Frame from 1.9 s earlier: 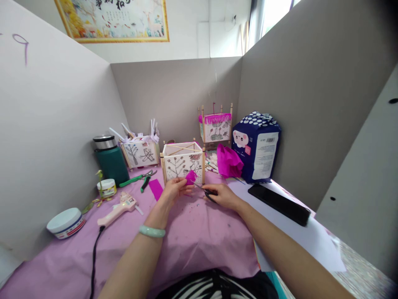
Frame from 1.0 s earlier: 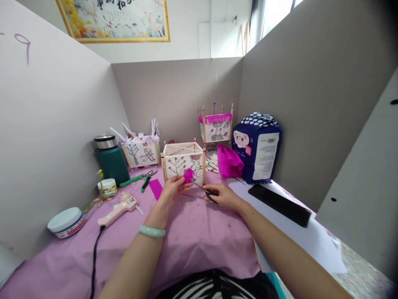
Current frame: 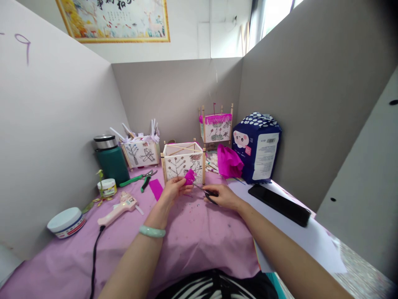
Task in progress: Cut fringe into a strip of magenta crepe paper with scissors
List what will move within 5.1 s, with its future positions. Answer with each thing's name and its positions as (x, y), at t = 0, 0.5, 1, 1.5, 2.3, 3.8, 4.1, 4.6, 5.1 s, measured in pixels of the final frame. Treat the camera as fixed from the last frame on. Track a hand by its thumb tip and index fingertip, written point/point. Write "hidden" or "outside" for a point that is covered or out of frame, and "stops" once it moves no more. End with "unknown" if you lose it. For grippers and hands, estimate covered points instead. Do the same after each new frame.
black-handled scissors: (206, 192) (206, 191) (209, 191) (210, 192) (220, 194) (207, 192) stops
right hand: (205, 199)/(201, 190) (205, 199)/(202, 191) (206, 197)/(204, 189) (209, 198)/(206, 191) (216, 197)/(212, 193) (206, 200)/(202, 190) stops

